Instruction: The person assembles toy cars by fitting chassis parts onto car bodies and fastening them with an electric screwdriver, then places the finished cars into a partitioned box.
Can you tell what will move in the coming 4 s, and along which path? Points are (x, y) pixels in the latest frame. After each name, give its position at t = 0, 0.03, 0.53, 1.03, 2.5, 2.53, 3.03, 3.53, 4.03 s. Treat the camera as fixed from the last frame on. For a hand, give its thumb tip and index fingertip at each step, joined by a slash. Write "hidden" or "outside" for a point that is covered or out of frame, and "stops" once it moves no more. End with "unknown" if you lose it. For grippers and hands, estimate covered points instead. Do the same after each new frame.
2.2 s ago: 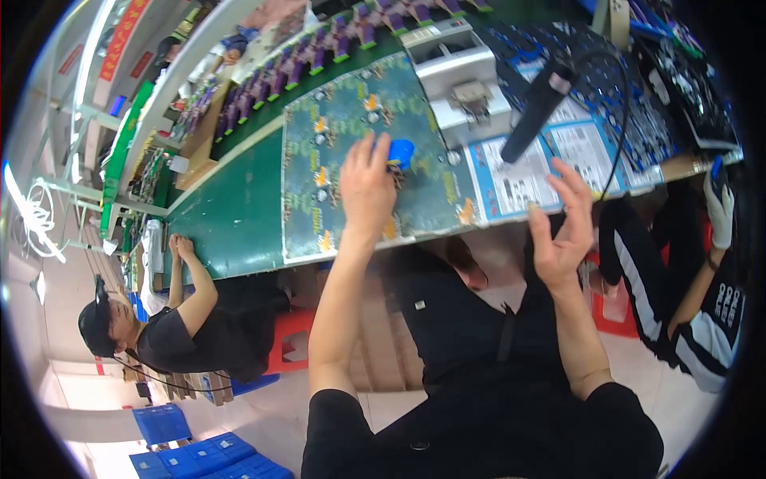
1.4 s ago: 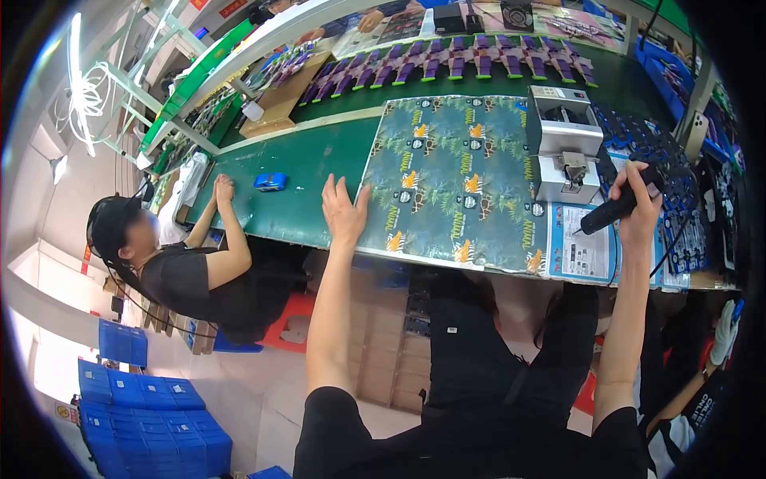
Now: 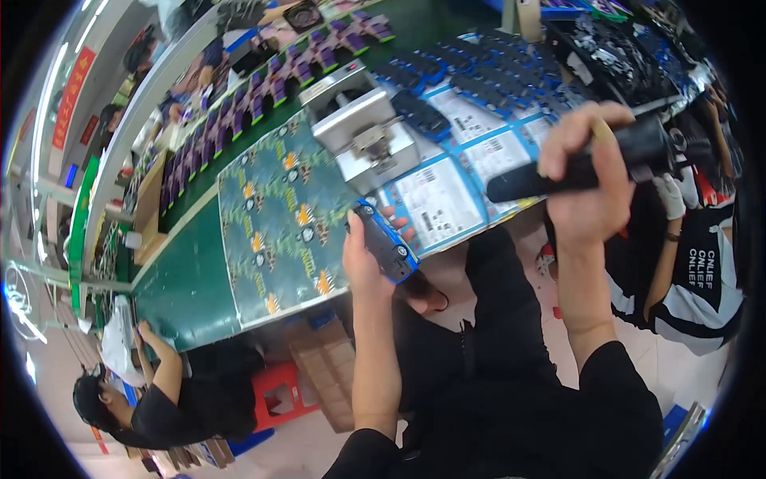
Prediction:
black electric screwdriver: (580, 165) (556, 153) (347, 104) (367, 116) (393, 114) (390, 111) (348, 125) (376, 214) (367, 237)
blue toy car: (385, 241) (380, 245) (370, 253) (383, 256) (344, 243) (345, 242) (351, 242) (354, 237) (356, 238)
left hand: (352, 215)/(379, 208) (351, 219)/(376, 214) (358, 228)/(361, 220) (381, 232)/(381, 221) (332, 230)/(334, 218) (333, 231)/(334, 218) (354, 235)/(338, 216) (360, 229)/(341, 212) (358, 228)/(344, 211)
right hand: (588, 128)/(586, 114) (563, 112)/(560, 101) (299, 120)/(309, 111) (331, 110)/(342, 122) (370, 96)/(377, 101) (353, 90)/(368, 100) (303, 117)/(325, 128) (349, 216)/(362, 217) (343, 280)/(357, 255)

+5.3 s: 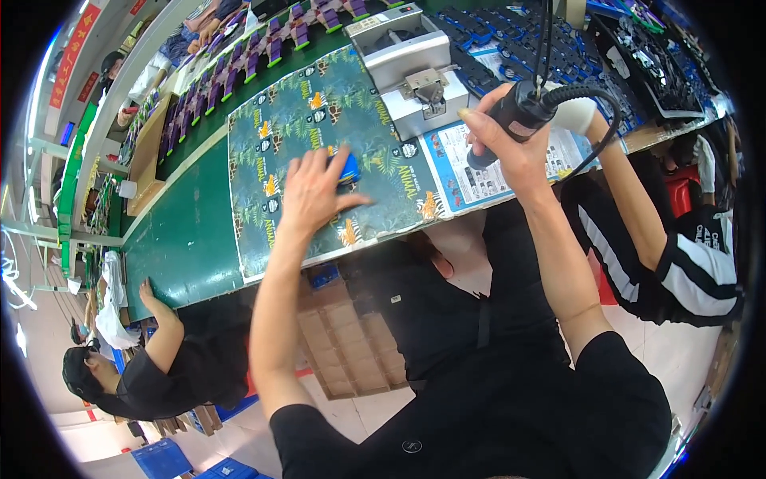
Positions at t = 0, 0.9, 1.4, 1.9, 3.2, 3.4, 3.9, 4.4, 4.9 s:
black electric screwdriver: (509, 123) (646, 185) (638, 171) (576, 152) (542, 136) (543, 135) (539, 84) (428, 37) (508, 77)
blue toy car: hidden hidden (525, 77) (429, 191) (425, 208) (426, 212) (441, 215) (430, 208) (435, 206)
left hand: (365, 198)/(341, 146) (519, 79)/(480, 47) (536, 82)/(516, 57) (405, 162)/(423, 155) (416, 174)/(427, 171) (420, 179)/(430, 175) (445, 188)/(443, 179) (428, 173)/(434, 172) (439, 170)/(439, 169)
right hand: (466, 121)/(476, 118) (620, 206)/(615, 179) (610, 196)/(606, 170) (565, 137)/(559, 132) (562, 106)/(549, 108) (559, 106)/(550, 105) (515, 53)/(509, 53) (374, 24)/(398, 40) (480, 46)/(474, 52)

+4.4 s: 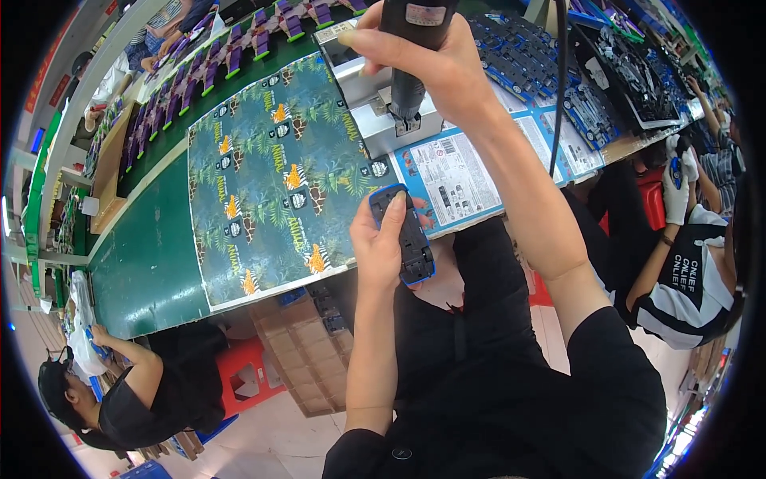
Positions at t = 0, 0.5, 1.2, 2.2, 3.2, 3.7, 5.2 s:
black electric screwdriver: (413, 48) (507, 98) (488, 162) (523, 58) (449, 64) (531, 132) (489, 161)
blue toy car: (402, 235) (408, 231) (412, 238) (382, 216) (373, 213) (381, 207) (382, 211)
left hand: (401, 197)/(406, 194) (412, 194)/(411, 191) (416, 198)/(416, 195) (346, 198)/(365, 183) (341, 195)/(354, 177) (380, 193)/(370, 176) (386, 204)/(376, 175)
right hand: (350, 30)/(376, 50) (482, 65)/(472, 71) (396, 192)/(429, 174) (493, 15)/(498, 32) (396, 42)/(403, 62) (539, 104)/(519, 132) (456, 198)/(453, 189)

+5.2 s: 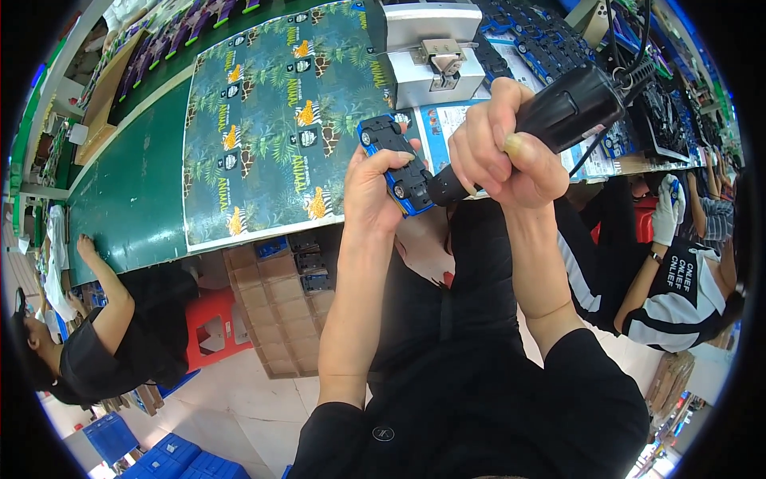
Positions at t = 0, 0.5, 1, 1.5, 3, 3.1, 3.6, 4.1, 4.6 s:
black electric screwdriver: (527, 132) (529, 135) (541, 138) (530, 120) (512, 94) stops
blue toy car: (397, 165) (396, 164) (406, 164) (383, 198) (438, 252) (438, 251) (432, 248) (427, 243) (423, 249)
left hand: (404, 157)/(397, 127) (402, 156)/(394, 127) (346, 119)/(399, 124) (345, 160)/(381, 143) (439, 267)/(434, 224) (440, 265)/(434, 223) (432, 267)/(426, 223) (428, 261)/(419, 226) (418, 268)/(409, 217)
right hand: (516, 146)/(507, 141) (520, 145)/(510, 141) (575, 128)/(545, 123) (492, 105)/(500, 106) (447, 262)/(457, 224) (447, 261)/(457, 224) (443, 261)/(450, 223) (440, 261)/(445, 229) (440, 260)/(444, 227)

